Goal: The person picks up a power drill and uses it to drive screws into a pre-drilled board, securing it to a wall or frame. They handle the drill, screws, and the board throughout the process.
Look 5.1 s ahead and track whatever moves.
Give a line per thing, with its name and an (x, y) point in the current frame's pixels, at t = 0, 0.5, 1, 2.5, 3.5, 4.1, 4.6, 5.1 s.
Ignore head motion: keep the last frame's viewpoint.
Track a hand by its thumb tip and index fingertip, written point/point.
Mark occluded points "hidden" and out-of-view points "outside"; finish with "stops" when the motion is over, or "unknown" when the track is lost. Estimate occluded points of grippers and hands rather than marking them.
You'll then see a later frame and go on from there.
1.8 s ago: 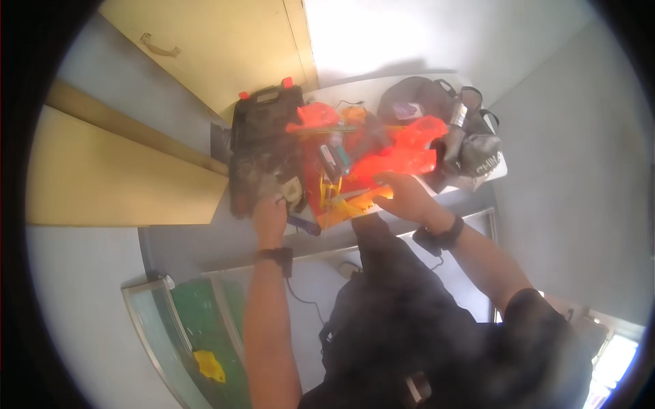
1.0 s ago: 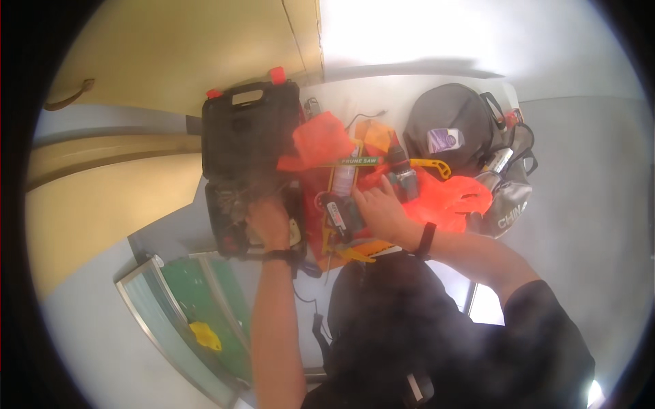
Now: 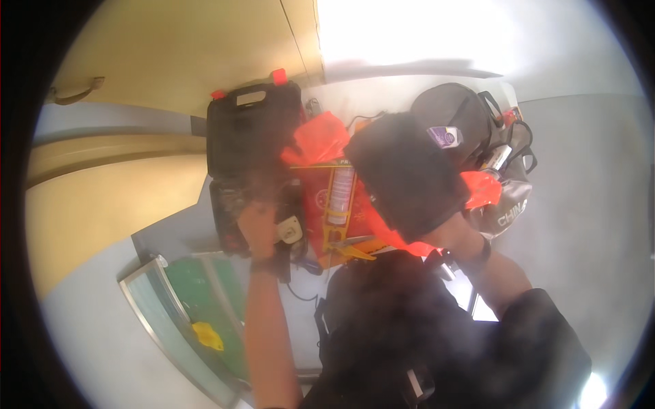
teal and black cordless drill: (411, 184) (463, 388) (447, 406) (425, 383) (461, 403) (466, 405) (473, 400) (483, 395)
left hand: (271, 207)/(267, 209) (264, 269)/(261, 270) (267, 256)/(262, 255) (282, 180)/(280, 168) (389, 258)/(395, 259) (485, 346)/(484, 346) (519, 356)/(519, 355) (522, 375)/(523, 375)
right hand: (387, 229)/(382, 180) (463, 343)/(469, 317) (447, 380)/(452, 370) (431, 374)/(435, 363) (446, 379)/(449, 374) (460, 389)/(460, 387) (464, 390)/(462, 389) (474, 387)/(471, 386)

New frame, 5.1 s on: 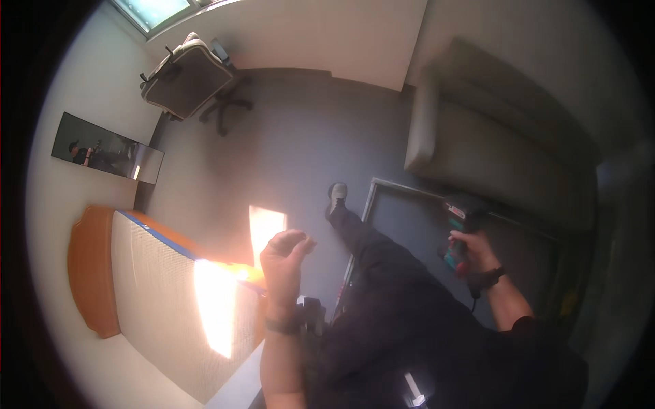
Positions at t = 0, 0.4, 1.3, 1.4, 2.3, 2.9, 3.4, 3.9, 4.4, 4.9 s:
teal and black cordless drill: (461, 235) (412, 84) (531, 213) (509, 222) (448, 231) (465, 224) (441, 207) (450, 195) (454, 181) (454, 181)
large rectangular aluminium frame: (391, 185) (391, 185) (391, 185) (391, 185) (391, 185) (391, 185) (470, 245) (472, 249) (483, 252) (492, 254)
left hand: (307, 239)/(303, 234) (266, 75)/(269, 74) (392, 57)/(386, 56) (428, 83)/(421, 81) (454, 186)/(452, 184) (471, 225)/(460, 231) (437, 220)/(437, 212) (452, 218)/(452, 209) (474, 231)/(478, 234) (482, 232)/(485, 236)
right hand: (453, 235)/(453, 230) (405, 106)/(412, 106) (506, 219)/(517, 215) (488, 223)/(500, 220) (434, 228)/(446, 223) (445, 216)/(449, 213) (468, 248)/(471, 248) (469, 249)/(469, 247) (480, 244)/(482, 242) (486, 241)/(491, 238)

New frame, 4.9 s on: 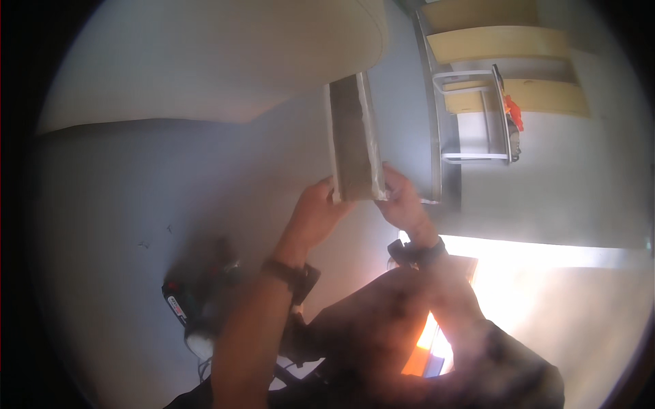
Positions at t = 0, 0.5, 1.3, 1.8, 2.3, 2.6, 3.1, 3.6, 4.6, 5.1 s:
large rectangular aluminium frame: (354, 148) (366, 154) (383, 154) (388, 154) (392, 152) (397, 151) (396, 150) (395, 151) (367, 122) (279, 136)
left hand: (353, 202)/(349, 186) (366, 203)/(362, 186) (360, 154)/(380, 154) (368, 151)/(385, 154) (367, 149)/(389, 153) (374, 148)/(396, 154) (375, 148)/(399, 153) (377, 151)/(399, 155) (347, 154)/(360, 156) (271, 194)/(265, 179)
right hand: (373, 194)/(368, 176) (377, 201)/(376, 181) (392, 196)/(386, 188) (389, 216)/(387, 192) (386, 216)/(386, 192) (394, 219)/(394, 192) (390, 212)/(392, 189) (427, 215)/(429, 186) (565, 378)/(570, 367) (482, 258)/(478, 236)

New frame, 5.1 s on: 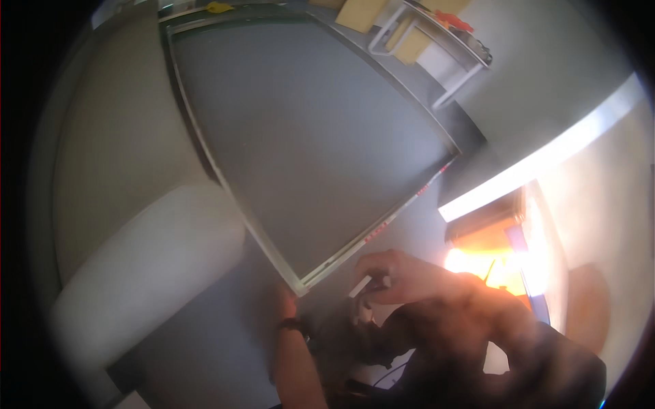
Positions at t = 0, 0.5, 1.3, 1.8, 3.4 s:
large rectangular aluminium frame: (268, 245) (245, 243) (275, 236) stops
left hand: (288, 281)/(283, 271) (274, 276)/(269, 273) (303, 266)/(297, 254) (278, 358)/(256, 345) unknown
right hand: (369, 300)/(361, 284) (335, 266)/(336, 257) (344, 193)/(334, 202) (437, 222)/(425, 216) (342, 214)/(332, 203)

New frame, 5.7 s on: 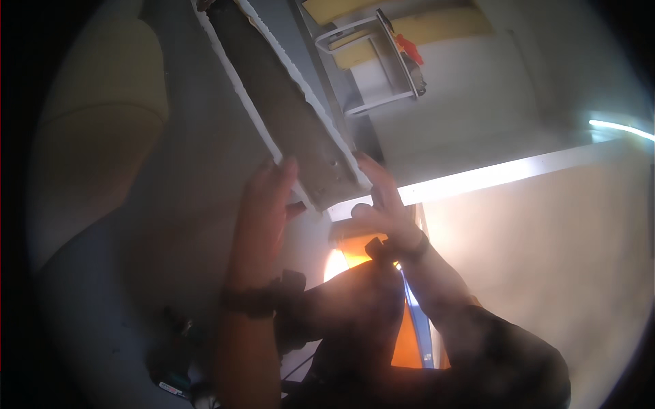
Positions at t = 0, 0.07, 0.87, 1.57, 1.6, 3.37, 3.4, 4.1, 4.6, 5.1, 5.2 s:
large rectangular aluminium frame: (292, 118) (289, 115) (272, 115) (264, 125) (263, 124) (264, 118) (264, 118) (263, 126) (261, 131) (261, 135) (256, 140)
left hand: (291, 159)/(302, 158) (288, 157)/(301, 154) (293, 166)/(293, 159) (288, 165)/(292, 158) (287, 164)/(291, 158) (288, 162)/(285, 158) (287, 162)/(283, 158) (277, 167)/(295, 169) (276, 171)/(295, 173) (282, 176)/(296, 173) (275, 177)/(291, 177)
right hand: (352, 214)/(345, 160) (342, 213)/(340, 153) (328, 185)/(313, 106) (361, 190)/(322, 137) (362, 179)/(321, 136) (348, 145)/(318, 154) (347, 145)/(318, 155) (345, 155)/(321, 158) (343, 153)/(322, 171) (343, 157)/(323, 175) (338, 155)/(319, 173)

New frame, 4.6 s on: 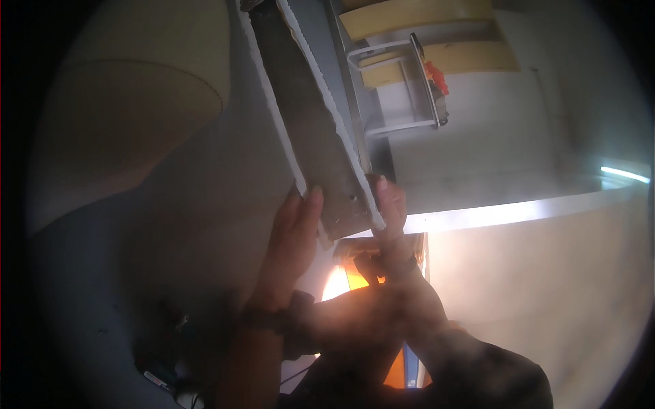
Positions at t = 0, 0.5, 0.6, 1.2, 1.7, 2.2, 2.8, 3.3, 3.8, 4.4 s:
large rectangular aluminium frame: (316, 141) (316, 144) (311, 147) (329, 177) (285, 197) (238, 205) (240, 196) (248, 193) (251, 190) (261, 185)
small metal screw: hidden hidden hidden hidden hidden hidden (244, 270) (258, 265) (262, 262) (274, 258)
left hand: (314, 186)/(330, 190) (320, 192)/(330, 190) (312, 192)/(324, 194) (232, 231)/(226, 232) (97, 341)/(97, 340) (103, 325)/(104, 323) (236, 272)/(237, 268) (254, 264)/(253, 261) (259, 265)/(256, 264) (269, 269)/(267, 258)
right hand: (383, 178)/(356, 193) (382, 182)/(357, 196) (378, 180)/(353, 194) (352, 195)/(340, 185) (308, 211)/(298, 206) (256, 246)/(257, 232) (260, 235)/(262, 233) (268, 234)/(271, 233) (268, 234)/(273, 234) (281, 231)/(282, 228)

